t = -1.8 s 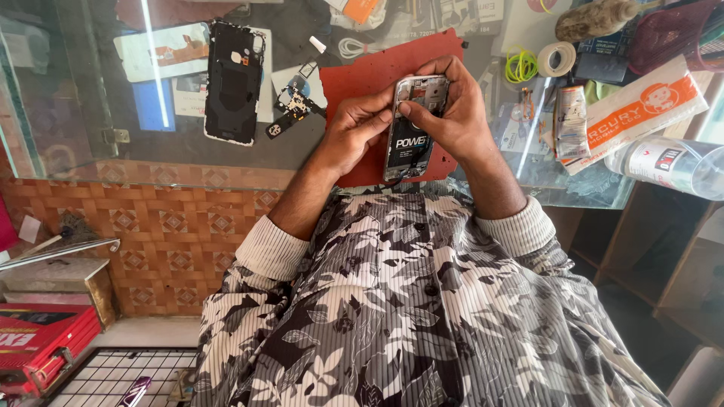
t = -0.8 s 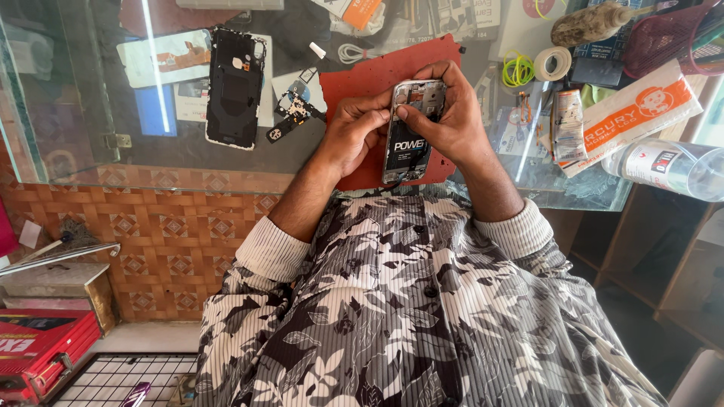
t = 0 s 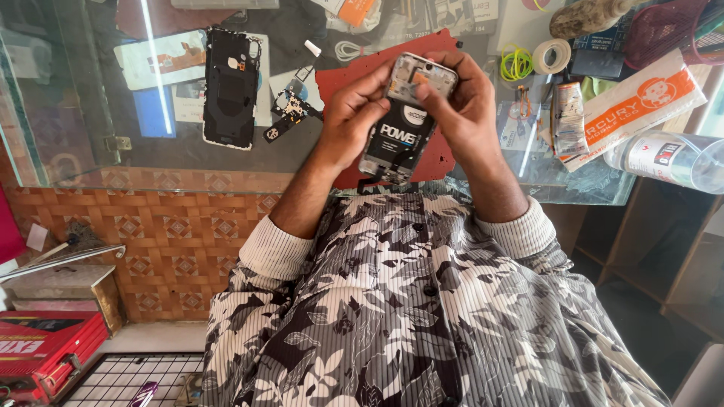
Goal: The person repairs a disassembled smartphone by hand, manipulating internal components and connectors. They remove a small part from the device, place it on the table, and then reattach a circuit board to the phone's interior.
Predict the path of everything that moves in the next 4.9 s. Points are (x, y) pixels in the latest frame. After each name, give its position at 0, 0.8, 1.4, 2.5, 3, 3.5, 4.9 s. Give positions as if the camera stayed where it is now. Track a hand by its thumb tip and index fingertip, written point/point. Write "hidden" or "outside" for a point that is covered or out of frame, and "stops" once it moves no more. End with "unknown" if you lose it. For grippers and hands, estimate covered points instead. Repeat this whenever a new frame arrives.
opened smartphone with battery: (407, 120) (380, 122) (388, 124) (401, 126) (398, 127) (402, 126) (408, 118)
phone main circuit board: hidden (440, 101) (446, 90) (412, 86) (409, 88) (412, 86) (414, 83)
left hand: (384, 105)/(397, 63) (359, 90)/(366, 75) (374, 98)/(378, 74) (412, 125)/(399, 69) (406, 123)/(395, 70) (406, 121)/(393, 68) (406, 109)/(396, 64)
right hand: (421, 89)/(428, 63) (437, 111)/(456, 94) (468, 89)/(489, 82) (442, 88)/(446, 77) (440, 90)/(439, 77) (438, 87)/(441, 74) (439, 72)/(445, 61)

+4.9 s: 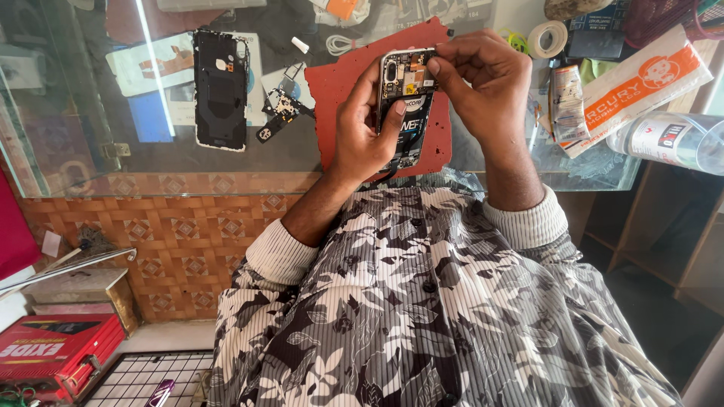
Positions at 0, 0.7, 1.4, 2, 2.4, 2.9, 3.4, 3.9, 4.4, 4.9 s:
opened smartphone with battery: (405, 111) (404, 117) (404, 121) (394, 119) (394, 117) (394, 117) (392, 117) (400, 126) stops
phone main circuit board: (409, 75) (409, 76) (408, 78) (396, 74) (395, 73) (396, 73) (393, 72) (407, 85) stops
left hand: (403, 102)/(390, 55) (392, 95)/(396, 63) (389, 96)/(393, 66) (372, 90)/(381, 62) (371, 93)/(368, 54) (372, 91)/(372, 54) (371, 89)/(373, 58) (381, 104)/(361, 50) (388, 108)/(368, 48) (389, 108)/(368, 53)
right hand: (435, 62)/(441, 50) (432, 66)/(440, 56) (433, 66)/(437, 51) (439, 95)/(436, 75) (426, 103)/(428, 87) (420, 101)/(426, 91) (423, 108)/(426, 101) (430, 107)/(437, 64) (431, 110)/(440, 68) (433, 107)/(440, 71)

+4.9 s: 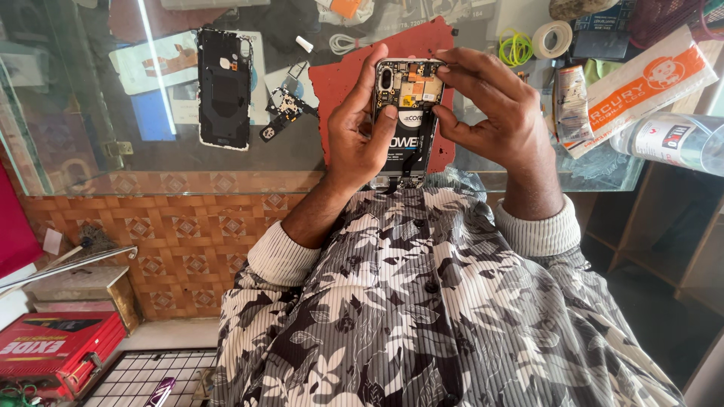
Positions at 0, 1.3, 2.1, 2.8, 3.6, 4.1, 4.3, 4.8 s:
opened smartphone with battery: (405, 125) (409, 130) (409, 127) (402, 102) (407, 106) (391, 96) stops
phone main circuit board: (411, 84) (417, 88) (416, 89) (404, 72) (409, 79) (383, 54) (388, 60) (390, 59)
left hand: (392, 107)/(371, 52) (386, 104)/(391, 56) (386, 98)/(382, 57) (395, 103)/(362, 53) (400, 105)/(373, 51) (377, 79)/(350, 32) (389, 85)/(352, 33) (392, 86)/(353, 31)
right hand: (437, 107)/(444, 70) (438, 117)/(452, 83) (440, 110)/(452, 82) (427, 97)/(434, 60) (419, 79)/(434, 65) (425, 88)/(425, 64) (423, 90)/(424, 61) (425, 80)/(429, 72)

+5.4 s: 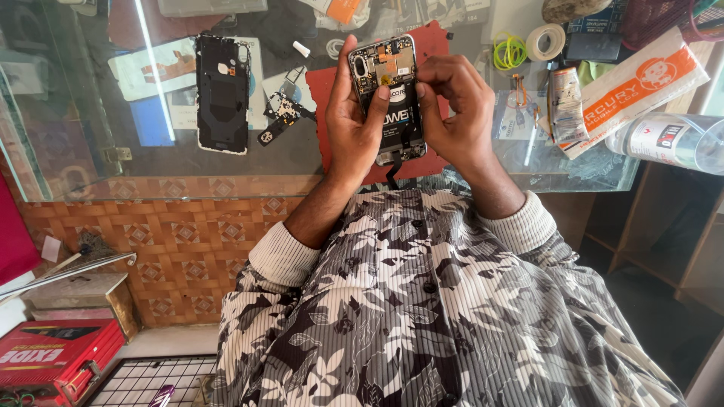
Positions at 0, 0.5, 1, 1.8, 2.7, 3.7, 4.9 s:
opened smartphone with battery: (390, 101) (394, 97) (401, 101) (410, 109) (411, 109) (405, 113) (410, 120)
phone main circuit board: (385, 63) (391, 68) (402, 77) (404, 75) (408, 73) (402, 74) (411, 78)
left hand: (387, 89)/(349, 38) (386, 97)/(353, 49) (396, 103)/(369, 55) (400, 103)/(376, 54) (402, 102)/(378, 53) (389, 96)/(374, 52) (370, 91)/(384, 53)
right hand: (421, 82)/(423, 73) (412, 94)/(419, 67) (419, 75)/(427, 71) (428, 67)/(434, 73) (420, 73)/(437, 75) (427, 76)/(435, 77) (442, 84)/(437, 81)

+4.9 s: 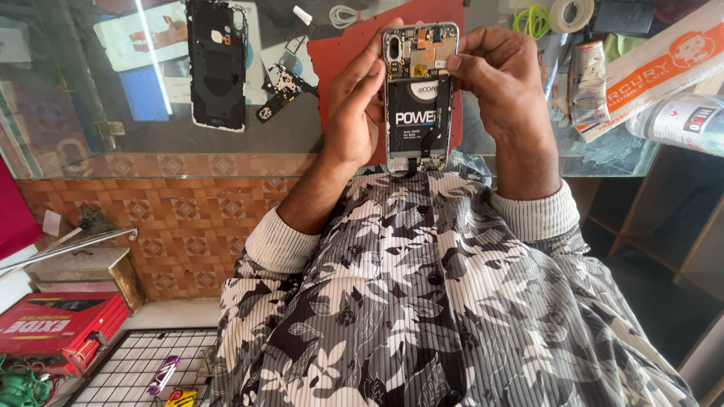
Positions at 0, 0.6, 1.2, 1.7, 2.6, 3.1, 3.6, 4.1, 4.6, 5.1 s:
opened smartphone with battery: (420, 98) (416, 88) (419, 91) (424, 102) (428, 98) (429, 96) (418, 87) (389, 56) (435, 83) (445, 104)
phone main circuit board: (422, 51) (423, 41) (424, 50) (428, 60) (436, 56) (438, 57) (416, 36) (367, 6) (432, 36) (452, 60)
left hand: (377, 66)/(393, 23) (391, 67)/(387, 15) (406, 71)/(404, 24) (413, 76)/(420, 46) (405, 77)/(413, 36) (407, 80)/(416, 42) (399, 76)/(400, 29) (358, 44)/(357, 18) (423, 103)/(402, 21) (427, 111)/(423, 36)
right hand: (456, 59)/(451, 56) (454, 51)/(458, 43) (454, 56)/(459, 45) (460, 44)/(464, 51) (451, 65)/(456, 41) (440, 68)/(453, 55) (458, 77)/(449, 44) (433, 155)/(448, 58) (417, 107)/(460, 37) (462, 100)/(469, 42)

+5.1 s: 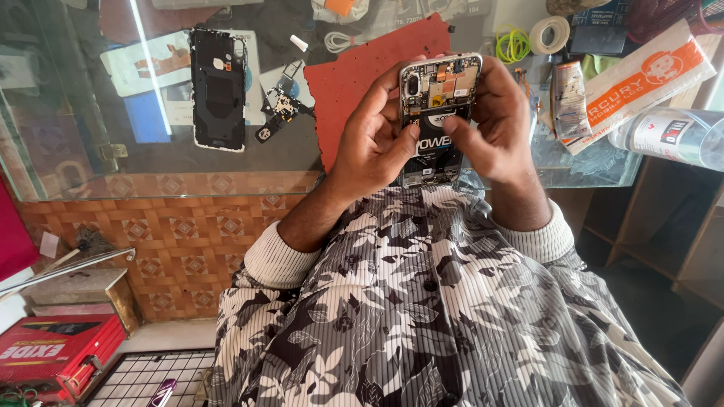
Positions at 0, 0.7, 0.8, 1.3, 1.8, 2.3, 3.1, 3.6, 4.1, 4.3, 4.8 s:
opened smartphone with battery: (436, 122) (443, 122) (444, 122) (433, 127) (445, 129) (449, 130) (439, 132) (458, 122) (461, 121) (466, 121) (468, 121)
phone main circuit board: (440, 83) (451, 102) (452, 102) (434, 91) (448, 109) (454, 114) (440, 102) (463, 107) (467, 108) (470, 113) (472, 119)
left hand: (419, 128)/(413, 61) (423, 147)/(426, 83) (423, 147)/(420, 86) (411, 136)/(400, 65) (419, 151)/(414, 91) (422, 156)/(422, 94) (415, 147)/(402, 77) (430, 152)/(424, 84) (434, 156)/(428, 88) (435, 154)/(437, 88) (430, 159)/(437, 97)
right hand: (450, 118)/(455, 66) (470, 109)/(473, 98) (471, 107)/(477, 96) (479, 114)/(473, 79) (482, 114)/(483, 96) (486, 122)/(487, 101) (465, 137)/(464, 88) (440, 137)/(456, 99) (441, 143)/(458, 101) (442, 143)/(462, 110) (444, 142)/(457, 111)

